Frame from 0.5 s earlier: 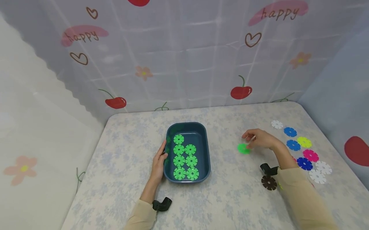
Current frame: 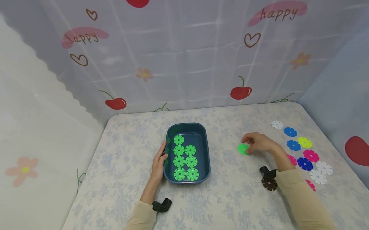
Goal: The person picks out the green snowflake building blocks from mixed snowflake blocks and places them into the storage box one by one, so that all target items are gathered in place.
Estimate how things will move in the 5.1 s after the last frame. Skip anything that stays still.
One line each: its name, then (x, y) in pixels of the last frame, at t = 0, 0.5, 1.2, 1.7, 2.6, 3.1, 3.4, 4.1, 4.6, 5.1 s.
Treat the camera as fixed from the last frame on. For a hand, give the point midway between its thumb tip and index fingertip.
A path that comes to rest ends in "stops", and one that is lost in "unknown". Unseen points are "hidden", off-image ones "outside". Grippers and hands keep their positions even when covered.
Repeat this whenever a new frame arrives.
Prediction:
green snowflake block: (243, 149) (243, 149) (244, 148) (247, 146) (228, 124) (202, 121) (190, 127) (188, 134) (188, 135) (189, 137)
right hand: (245, 148) (245, 148) (246, 146) (249, 143) (231, 121) (206, 117) (193, 122) (190, 129) stops

